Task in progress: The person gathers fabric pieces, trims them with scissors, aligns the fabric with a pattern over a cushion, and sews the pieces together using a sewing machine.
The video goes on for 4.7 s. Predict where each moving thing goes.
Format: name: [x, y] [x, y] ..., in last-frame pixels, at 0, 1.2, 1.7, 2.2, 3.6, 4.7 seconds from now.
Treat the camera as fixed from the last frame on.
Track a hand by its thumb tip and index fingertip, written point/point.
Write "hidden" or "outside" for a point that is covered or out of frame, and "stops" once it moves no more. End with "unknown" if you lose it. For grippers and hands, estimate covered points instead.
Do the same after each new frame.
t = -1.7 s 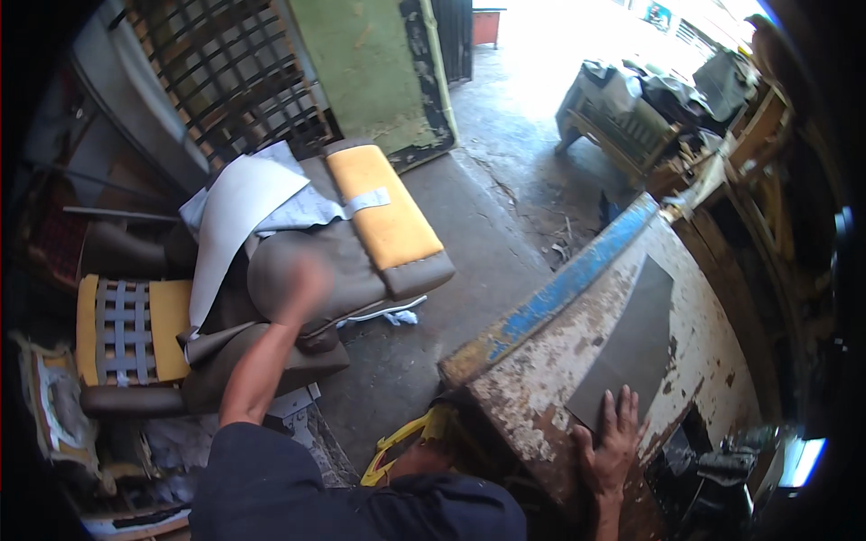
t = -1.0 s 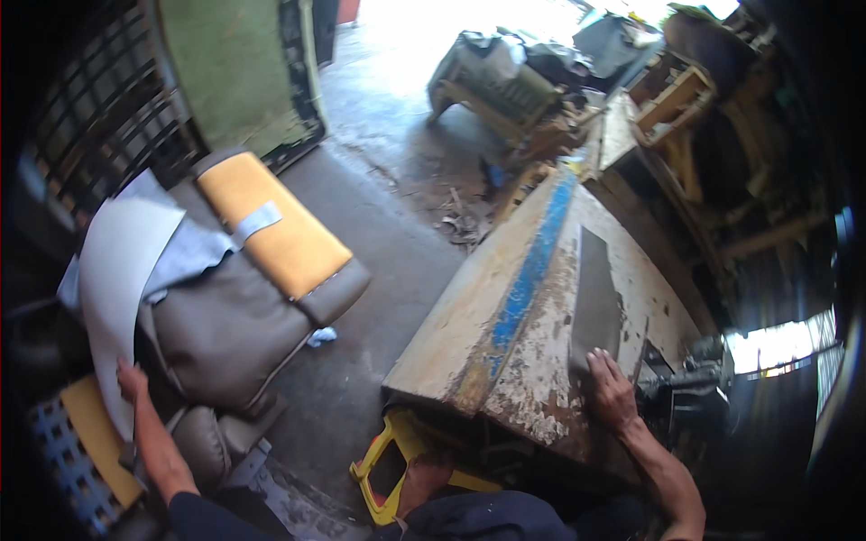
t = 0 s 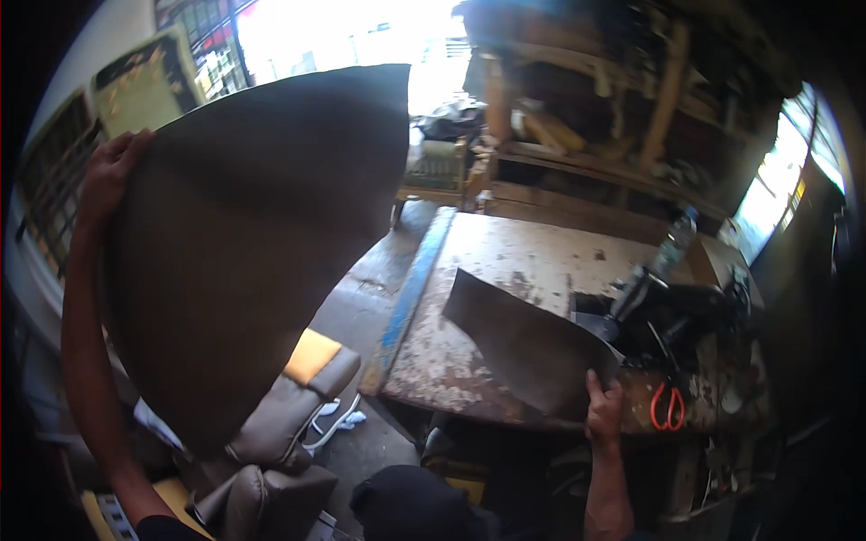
large grey-brown leather panel: [250, 243] [519, 334] [486, 369] [455, 369] [472, 377] [472, 377]
small curved leather piece with white printed backing: [530, 345] [738, 467] [721, 369] [543, 364] hidden [737, 466]
small curved leather piece with white printed backing: hidden hidden hidden [711, 439] [707, 478] [652, 412]
left hand: [151, 136]/[155, 142] [493, 319]/[492, 299] [466, 356]/[466, 327] [512, 323]/[516, 309] [513, 328]/[515, 303] [521, 326]/[526, 302]
right hand: [594, 374]/[592, 361] [749, 455]/[760, 451] [713, 390]/[717, 372] [535, 428]/[532, 405] [725, 475]/[746, 477] [609, 429]/[633, 397]

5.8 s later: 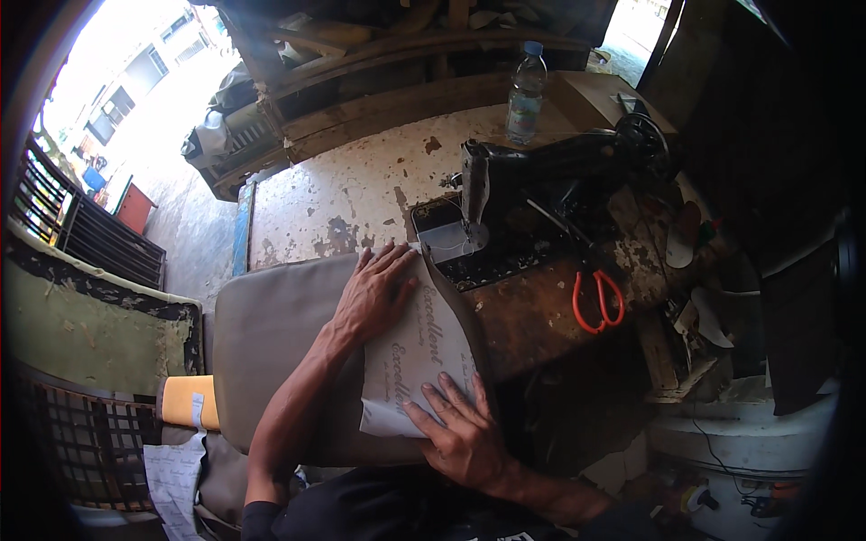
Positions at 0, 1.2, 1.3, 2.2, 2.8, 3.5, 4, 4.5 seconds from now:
large grey-brown leather panel: [332, 358] [342, 367] [342, 367] [351, 356] [357, 352] [350, 356] [350, 354] [345, 347]
small curved leather piece with white printed backing: [422, 349] [461, 367] [476, 369] [484, 354] [490, 349] [483, 346] [484, 345] [474, 339]
left hand: [413, 282]/[412, 252] [447, 287]/[444, 255] [465, 284]/[461, 252] [468, 275]/[467, 245] [472, 278]/[474, 245] stops
right hand: [424, 439]/[408, 406] [504, 432]/[525, 401] [519, 432]/[539, 401] [489, 238]/[488, 224] [482, 207]/[467, 184] [473, 200]/[466, 189] [474, 199]/[467, 188] [479, 203]/[473, 188]

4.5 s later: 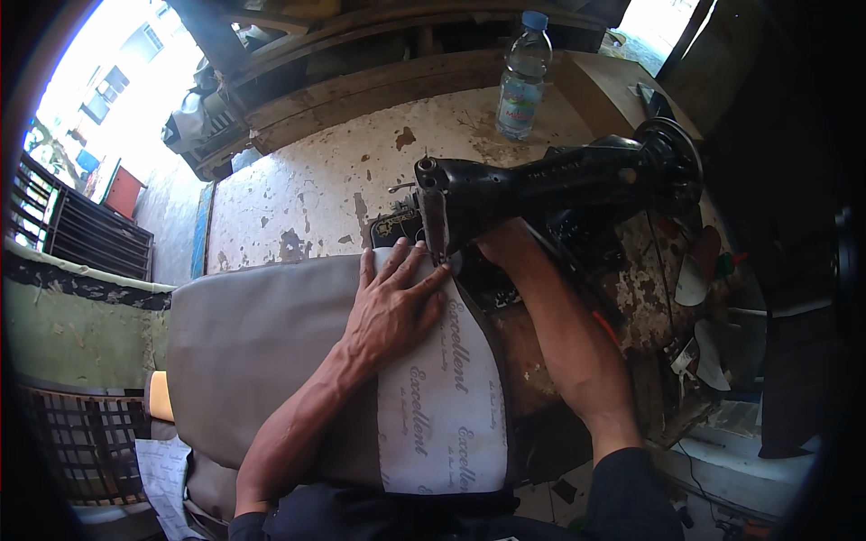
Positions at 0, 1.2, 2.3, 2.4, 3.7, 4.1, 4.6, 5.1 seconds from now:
large grey-brown leather panel: [309, 368] [303, 324] [301, 284] [300, 283] [299, 254] [291, 256] [291, 289] [293, 284]
small curved leather piece with white printed backing: [441, 379] [424, 357] [406, 327] [403, 327] [391, 314] [392, 303] [402, 308] [397, 297]
left hand: [440, 299]/[450, 266] [419, 313]/[434, 281] [403, 297]/[429, 263] [406, 302]/[431, 268] [391, 314]/[427, 291] [399, 303]/[429, 277] [407, 304]/[424, 276] [407, 323]/[429, 290]
right hand: [460, 213]/[452, 195] [456, 317]/[469, 302] [445, 316]/[456, 289] [444, 318]/[455, 291] [392, 360]/[416, 313] [408, 352]/[423, 312] [431, 351]/[437, 322] [419, 360]/[424, 333]

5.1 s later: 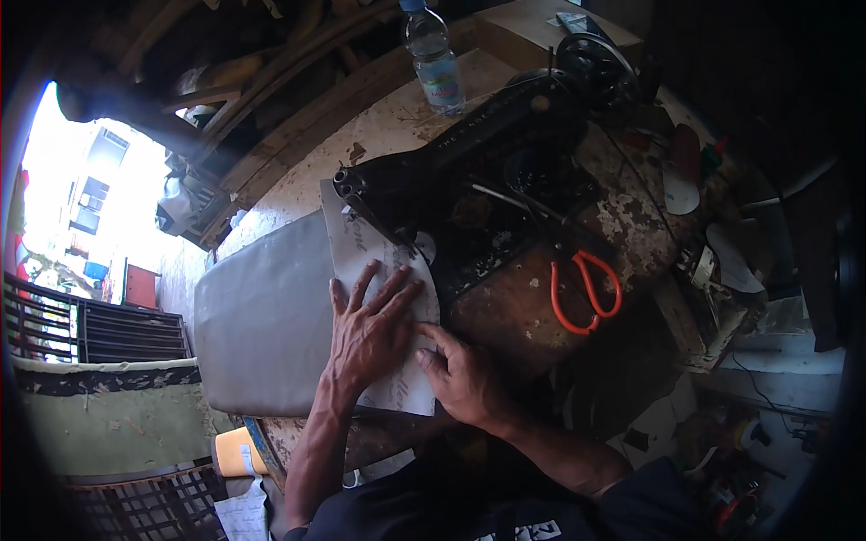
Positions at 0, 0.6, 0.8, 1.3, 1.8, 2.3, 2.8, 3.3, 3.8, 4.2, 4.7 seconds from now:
large grey-brown leather panel: [291, 318] [291, 321] [289, 321] [289, 322] [285, 318] [283, 313] [283, 317] [279, 308] [278, 304] [275, 305] [269, 302]
small curved leather piece with white printed backing: [386, 300] [385, 292] [380, 289] [378, 284] [372, 275] [371, 264] [370, 262] [364, 250] [356, 243] [349, 239] [338, 229]
left hand: [405, 321]/[415, 285] [412, 302]/[414, 264] [412, 307]/[417, 272] [421, 327]/[424, 288] [418, 311]/[420, 270] [406, 362]/[430, 320] [414, 348]/[432, 312] [400, 336]/[426, 297] [393, 323]/[418, 281] [387, 312]/[413, 274] [387, 298]/[414, 270]
right hand: [419, 352]/[419, 325] [435, 326]/[436, 306] [433, 335]/[434, 314] [439, 336]/[437, 320] [438, 330]/[438, 305] [439, 375]/[433, 360] [426, 384]/[417, 371] [417, 367]/[412, 349] [406, 355]/[402, 332] [399, 347]/[394, 323] [392, 337]/[390, 316]

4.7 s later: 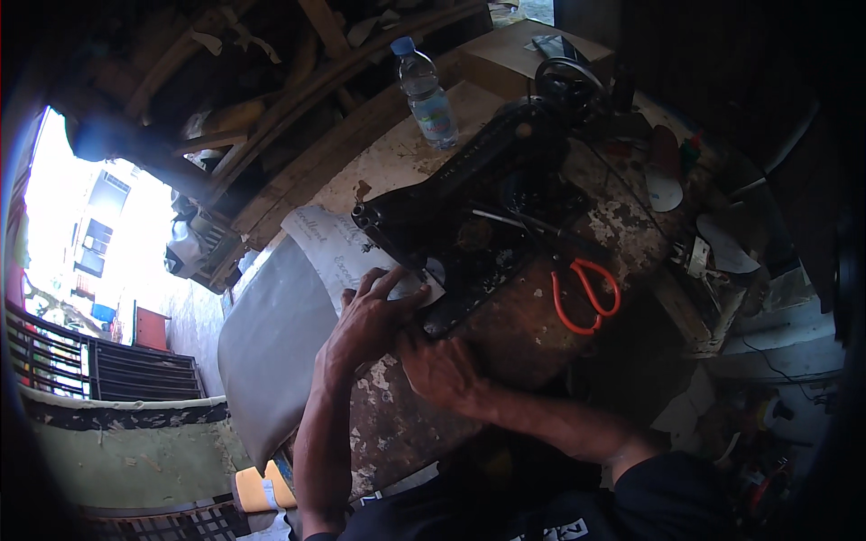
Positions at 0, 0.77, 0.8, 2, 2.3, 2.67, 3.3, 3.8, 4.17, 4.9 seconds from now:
large grey-brown leather panel: [291, 331] [286, 330] [283, 334] [296, 413] [300, 414] [297, 408] [297, 407] [308, 349] [296, 353] [299, 353]
small curved leather piece with white printed backing: [352, 260] [346, 252] [340, 252] [310, 351] [312, 348] [315, 351] [275, 310] [279, 227] [277, 230] [242, 247]
orange-handled scissors: [571, 273] [571, 273] [571, 273] [563, 288] [461, 392] [414, 383] [570, 280] stops
left hand: [402, 321]/[426, 292] [402, 303]/[414, 283] [398, 299]/[408, 276] [300, 384]/[279, 366] [299, 385]/[282, 368] [307, 394]/[291, 375] [307, 365]/[291, 346] [287, 309]/[278, 290] [282, 343]/[274, 323] [267, 320]/[255, 310]
right hand: [410, 357]/[407, 338] [419, 326]/[415, 317] [426, 309]/[422, 301] [582, 294]/[576, 243] [474, 371]/[470, 358] [417, 378]/[422, 362] [582, 265]/[587, 234] [525, 220]/[528, 208] [505, 224]/[504, 211] [712, 221]/[709, 222]

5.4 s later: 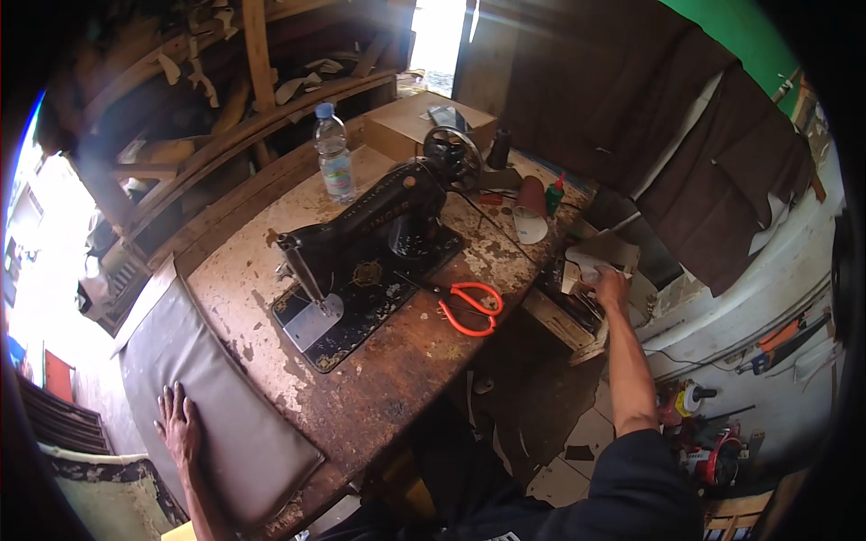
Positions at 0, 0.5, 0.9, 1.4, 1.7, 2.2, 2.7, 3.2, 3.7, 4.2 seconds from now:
small curved leather piece with white printed backing: [599, 264] [554, 222] [276, 424] [277, 427] [298, 459] [273, 390] [264, 400] [264, 401] [268, 404] [272, 403]
small curved leather piece with white printed backing: [149, 300] [118, 362] hidden hidden hidden hidden hidden hidden hidden hidden
left hand: [186, 403]/[174, 387] [231, 403]/[213, 379] [226, 421]/[224, 408] [251, 407]/[240, 380] [271, 405]/[275, 376] [222, 338]/[196, 320] [254, 332]/[248, 309] [266, 339]/[249, 314] stops
right hand: [599, 276]/[598, 265] [561, 218]/[568, 189] [337, 471]/[298, 459] [354, 479]/[327, 474] [332, 432]/[318, 422] [292, 404]/[294, 364] [285, 418]/[286, 388] [296, 442]/[294, 415] [335, 480]/[335, 465] [340, 458]/[338, 446]

